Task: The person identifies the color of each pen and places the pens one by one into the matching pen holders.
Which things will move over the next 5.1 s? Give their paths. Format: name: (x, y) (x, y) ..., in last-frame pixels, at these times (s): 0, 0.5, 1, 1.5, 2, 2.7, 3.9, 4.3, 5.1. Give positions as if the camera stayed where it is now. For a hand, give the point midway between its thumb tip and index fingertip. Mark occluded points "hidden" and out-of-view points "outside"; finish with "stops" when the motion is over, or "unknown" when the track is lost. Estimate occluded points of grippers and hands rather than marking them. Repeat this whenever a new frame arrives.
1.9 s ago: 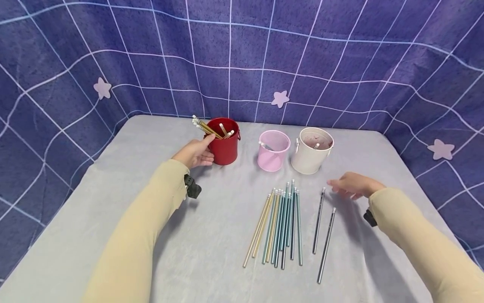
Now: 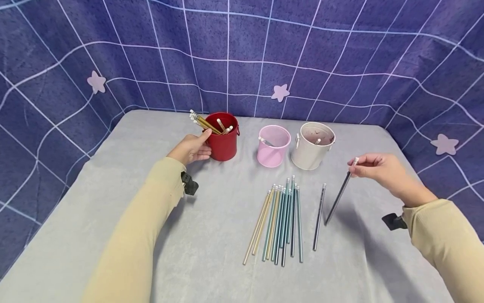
dark pencil with white eraser: (341, 192) (349, 158) (351, 134) (344, 130) (333, 140) (326, 142) (335, 146) stops
dark pencil with white eraser: (319, 217) (319, 217) (319, 217) (319, 217) (319, 217) (319, 217) (319, 217) (320, 218) (332, 175)
right hand: (345, 171) (355, 148) (366, 121) (356, 118) (337, 130) (325, 138) (316, 197) (317, 195) (329, 159)

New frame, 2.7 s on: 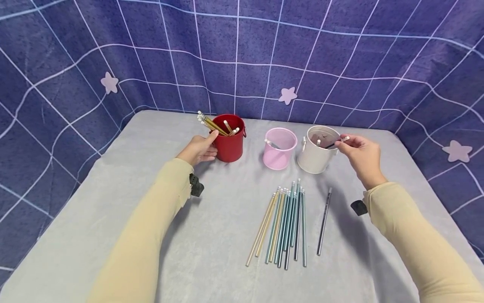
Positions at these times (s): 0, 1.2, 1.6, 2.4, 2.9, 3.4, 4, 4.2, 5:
dark pencil with white eraser: (324, 221) (324, 221) (325, 222) (339, 179) (352, 144) (352, 127) (334, 136) (330, 138) (324, 140)
right hand: (332, 142) (322, 201) (323, 198) (336, 162) (355, 135) (358, 122) (335, 136) (329, 137) (320, 142)

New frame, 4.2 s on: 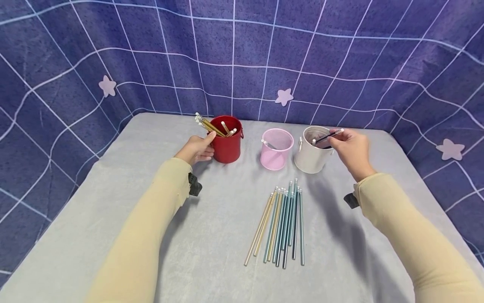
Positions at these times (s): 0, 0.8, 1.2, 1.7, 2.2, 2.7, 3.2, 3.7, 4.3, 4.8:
dark blue pencil with white eraser: (296, 223) (296, 223) (296, 223) (296, 223) (294, 222) (294, 222) (296, 221) (298, 193) (308, 166) (338, 124)
right hand: (325, 136) (316, 142) (320, 148) (299, 193) (295, 204) (294, 205) (292, 203) (292, 181) (303, 160) (336, 118)

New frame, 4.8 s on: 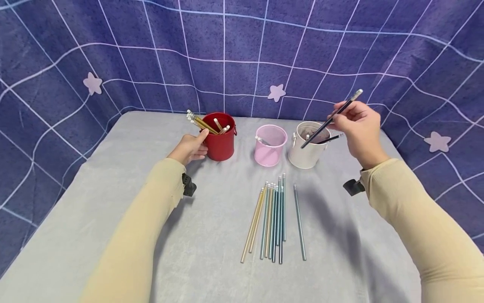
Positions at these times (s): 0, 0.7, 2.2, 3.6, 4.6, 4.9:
dark blue pencil with white eraser: (331, 120) (333, 124) (324, 135) (331, 136) stops
teal pencil with white eraser: (299, 223) (299, 223) (299, 223) (299, 223) (302, 219) (300, 196)
right hand: (329, 114) (333, 118) (324, 136) (302, 195) (294, 203) (295, 186)

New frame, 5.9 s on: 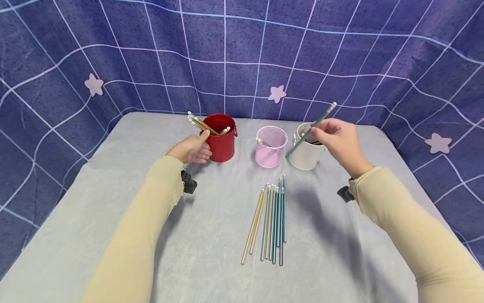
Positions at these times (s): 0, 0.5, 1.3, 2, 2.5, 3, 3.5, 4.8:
teal pencil with white eraser: (311, 130) (290, 127) (263, 138) stops
teal pencil with white eraser: (285, 208) (285, 208) (285, 208) (285, 208) (285, 208) (285, 208) (285, 209) (297, 168)
right hand: (306, 132) (288, 126) (258, 144) (264, 144) (264, 165) (284, 197) (284, 198) (294, 172)

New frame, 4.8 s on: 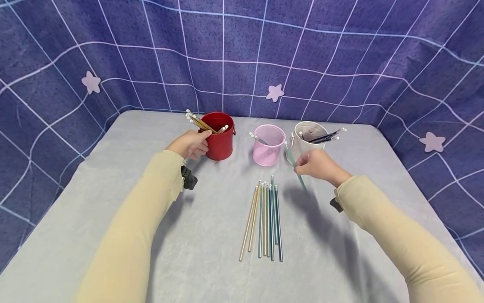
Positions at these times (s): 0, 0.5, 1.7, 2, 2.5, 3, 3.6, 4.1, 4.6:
teal pencil with white eraser: (295, 167) (298, 151) (286, 111) (274, 120) (275, 129) (272, 135) (267, 136) (263, 137) (263, 140)
right hand: (292, 171) (294, 152) (281, 115) (269, 123) (270, 134) (269, 141) (265, 143) stops

